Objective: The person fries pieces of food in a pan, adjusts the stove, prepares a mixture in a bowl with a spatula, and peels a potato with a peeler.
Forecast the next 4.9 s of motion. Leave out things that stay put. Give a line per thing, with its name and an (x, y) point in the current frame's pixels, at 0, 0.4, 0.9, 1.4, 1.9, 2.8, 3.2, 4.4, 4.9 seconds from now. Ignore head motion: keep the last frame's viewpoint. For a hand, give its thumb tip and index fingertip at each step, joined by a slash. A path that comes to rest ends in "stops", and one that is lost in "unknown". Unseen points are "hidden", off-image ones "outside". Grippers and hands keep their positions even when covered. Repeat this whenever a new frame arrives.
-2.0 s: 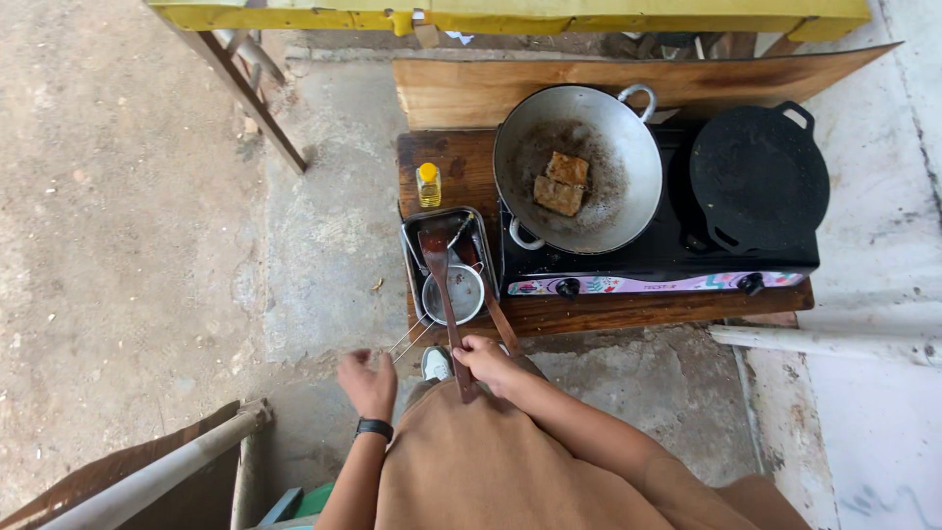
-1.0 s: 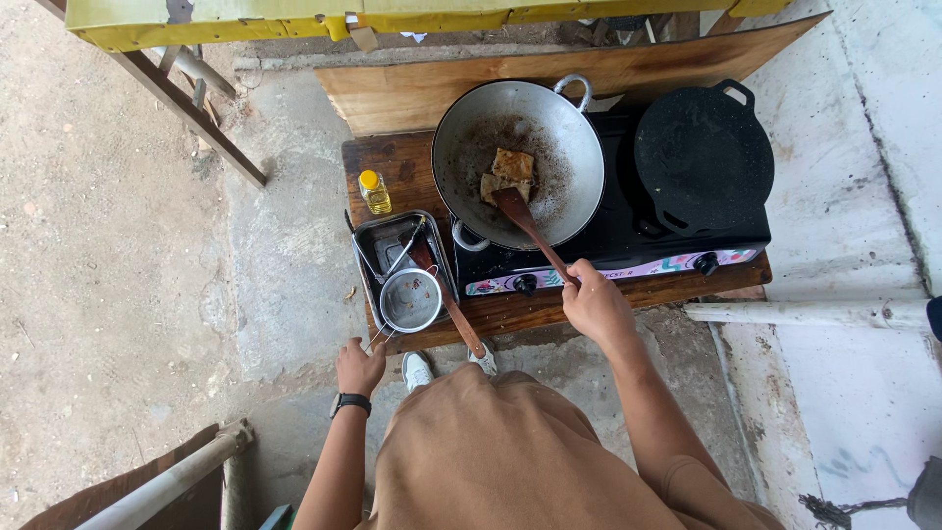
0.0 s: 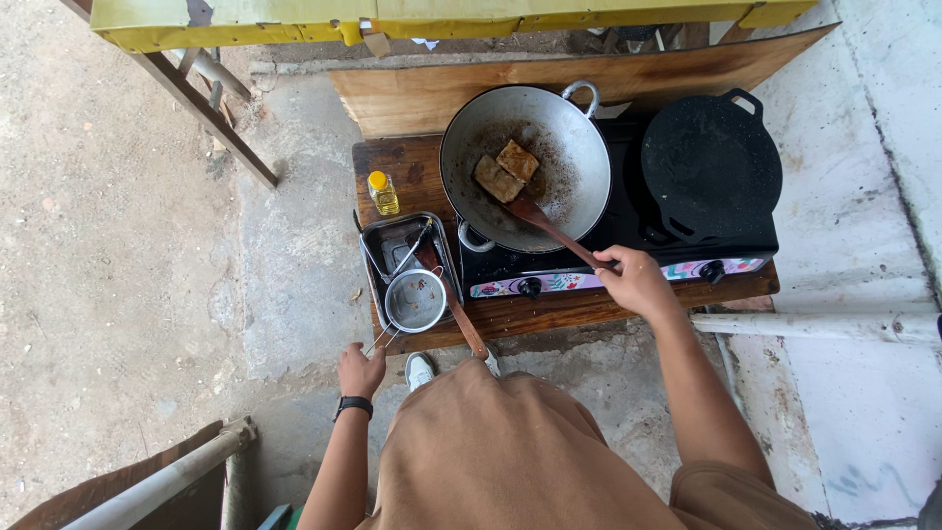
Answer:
dark wooden spatula: (556, 234) (546, 196) (557, 190) (555, 182) (562, 181) (563, 211) (570, 198) (591, 174) (545, 186)
pale fried tempeh piece: (497, 178) (491, 138) (510, 139) (507, 130) (500, 150) (500, 150) (500, 150) (500, 150) (510, 166)
golden fried tempeh piece: (517, 160) (516, 160) (514, 159) (513, 159) (534, 147) (535, 154) (538, 144) (540, 153) (540, 153)
right hand: (597, 271)/(595, 255) (584, 246)/(586, 230) (589, 231)/(591, 219) (578, 221)/(583, 206) (596, 212)/(594, 197) (596, 246)/(599, 232) (611, 242)/(608, 232) (619, 220)/(625, 202) (577, 231)/(580, 217)

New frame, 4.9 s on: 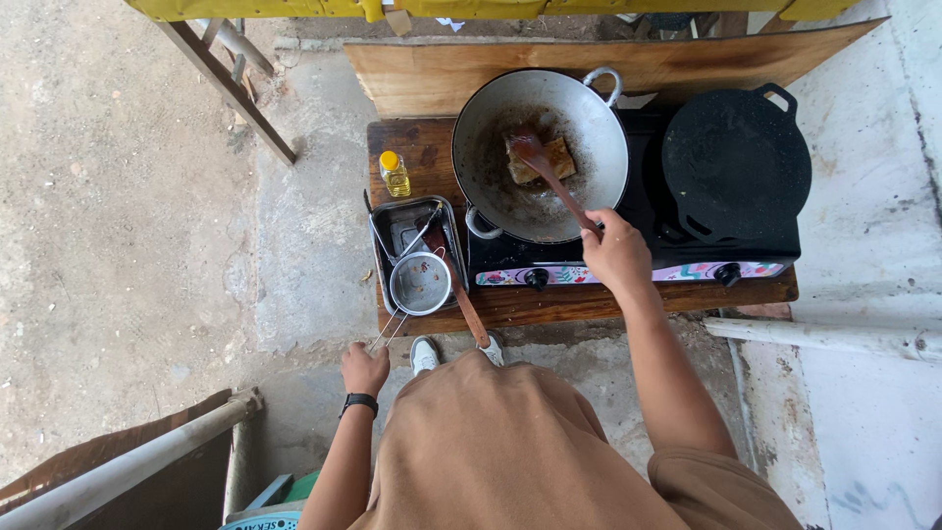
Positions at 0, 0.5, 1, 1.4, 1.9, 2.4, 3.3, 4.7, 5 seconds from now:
dark wooden spatula: (556, 185) (577, 194) (570, 212) (554, 205) (503, 198) (440, 249) (425, 310) (438, 315) (438, 315)
golden fried tempeh piece: (558, 159) (545, 166) (537, 166) (545, 164) (561, 168) stops
left hand: (384, 346)/(360, 343) (385, 346)/(361, 343) (387, 346)/(366, 344) (383, 346)/(362, 344) (380, 344)/(358, 342) (391, 357)/(369, 359) (433, 457)/(422, 455) (450, 454)/(454, 452) (517, 444)/(517, 441)
right hand: (587, 233)/(591, 219) (599, 245)/(605, 233) (581, 263)/(589, 257) (581, 257)/(587, 243) (535, 278)/(539, 256) (458, 301)/(464, 289) (447, 330)/(449, 324) (504, 420)/(503, 416) (534, 441)/(529, 433)

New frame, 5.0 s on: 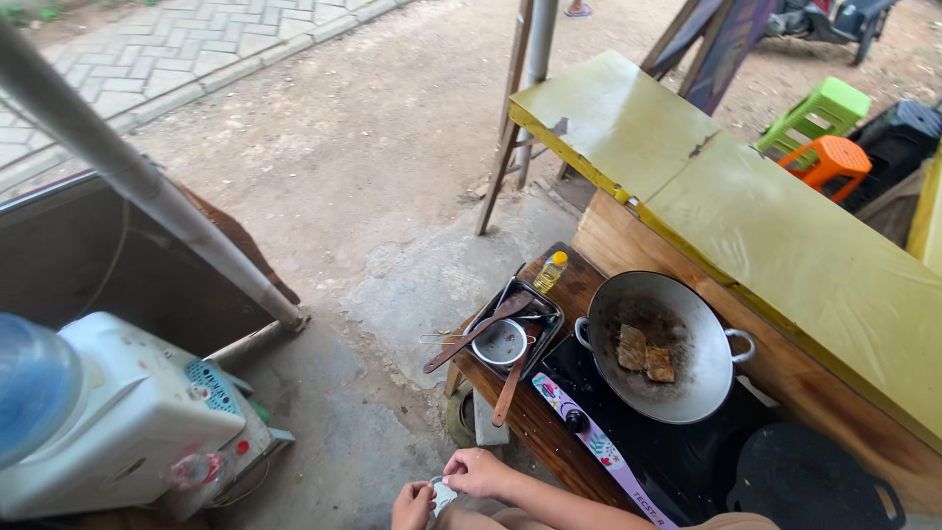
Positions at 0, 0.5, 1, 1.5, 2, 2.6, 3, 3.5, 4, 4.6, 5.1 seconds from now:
left hand: (436, 465)/(437, 466) outside outside outside outside outside outside outside outside outside outside
right hand: (446, 483)/(448, 476) outside outside outside outside outside outside outside outside outside outside

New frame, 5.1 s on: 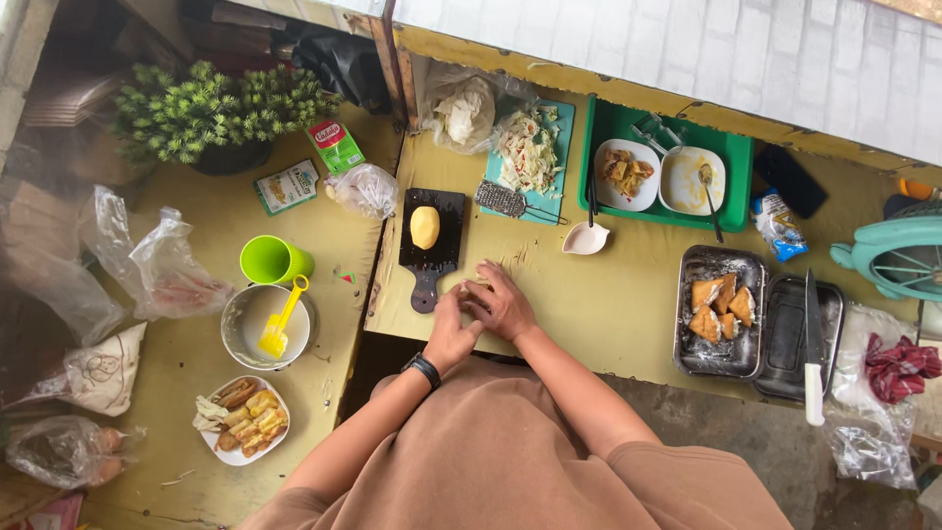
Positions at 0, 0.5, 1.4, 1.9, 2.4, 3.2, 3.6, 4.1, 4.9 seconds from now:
pile of potato peels: (471, 305) (477, 298) (470, 367) (475, 361) (471, 374) hidden hidden outside outside
left hand: (476, 323)/(461, 285) (460, 339)/(488, 337) (456, 323)/(470, 345) (459, 324)/(498, 340) (446, 335)/(472, 356) (416, 433)/(442, 415) outside outside outside
right hand: (469, 305)/(465, 280) (477, 304)/(473, 282) (472, 378)/(464, 363) (508, 319)/(502, 293) (477, 392)/(461, 361) (456, 470)/(438, 471) outside outside outside

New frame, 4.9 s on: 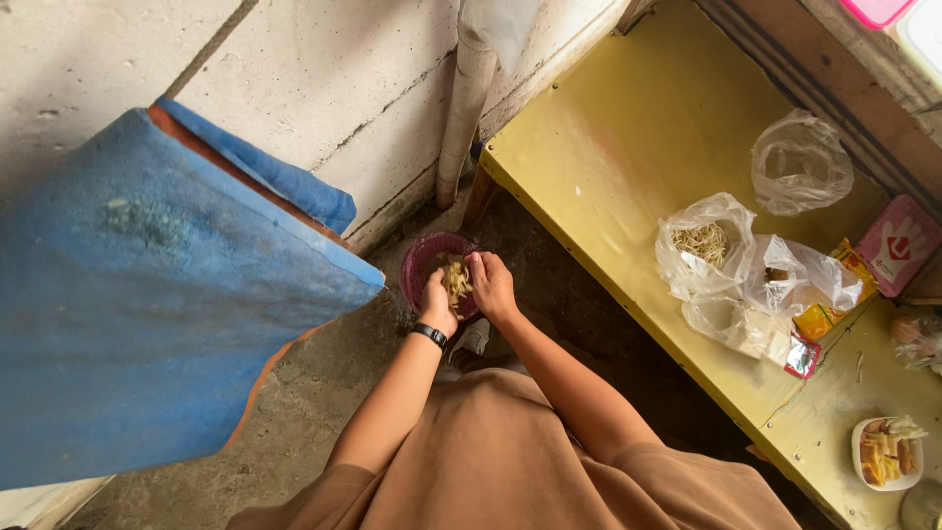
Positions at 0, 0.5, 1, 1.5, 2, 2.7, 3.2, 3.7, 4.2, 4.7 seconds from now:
pile of potato peels: (455, 280) (446, 274) (438, 268) (461, 251) hidden hidden hidden hidden hidden hidden
brown unpeeled potato: (774, 274) (774, 274) (774, 274) (774, 274) (774, 274) (756, 244) (745, 226) (891, 390) outside outside
left hand: (440, 270)/(460, 269) (421, 236)/(459, 243) (404, 234)/(430, 246) (478, 270)/(487, 279) (685, 298)/(692, 286) (701, 252)/(718, 232) (725, 247)/(738, 208) (878, 378)/(868, 391) outside outside
right hand: (475, 255)/(471, 261) (440, 246)/(445, 235) (437, 259)/(447, 244) (509, 303)/(515, 302) (633, 380)/(631, 378) (669, 396)/(664, 395) (655, 382)/(651, 384) (633, 426)/(628, 428) outside/(611, 528) outside

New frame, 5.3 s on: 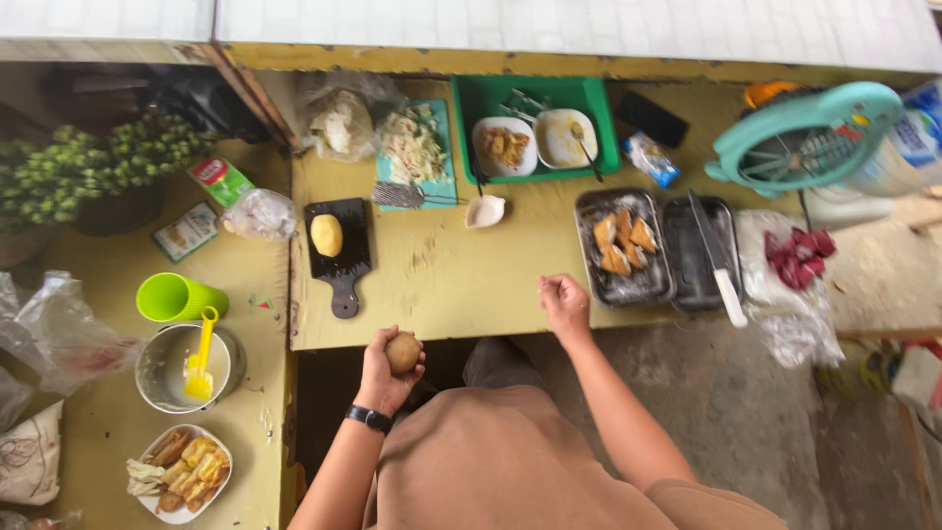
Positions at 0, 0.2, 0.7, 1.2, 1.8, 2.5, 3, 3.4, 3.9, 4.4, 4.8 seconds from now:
brown unpeeled potato: (402, 352) (411, 335) (483, 291) (475, 295) (450, 224) (431, 221) (427, 238) (428, 237) (430, 239) (430, 242) (431, 219)
metal vegetable peeler: (523, 105) (523, 105) (538, 134) (555, 166) (494, 240) (484, 250) (447, 240) (432, 239) (433, 243) (431, 252) (432, 255)
left hand: (394, 331)/(409, 337) (398, 318)/(413, 323) (466, 275)/(478, 280) (461, 278)/(473, 288) (439, 209)/(457, 218) (430, 214)/(441, 216) (426, 224)/(444, 228) (422, 220)/(441, 230) (425, 224)/(441, 235) (427, 229)/(439, 237) (415, 195)/(440, 207)
right hand: (540, 282)/(543, 292) (544, 196)/(552, 195) (524, 134)/(527, 122) (565, 173)/(566, 168) (512, 246)/(491, 223) (503, 234)/(476, 231) (432, 238)/(442, 228) (418, 238)/(428, 226) (416, 243)/(429, 230) (415, 251)/(429, 237) (424, 255)/(434, 241)

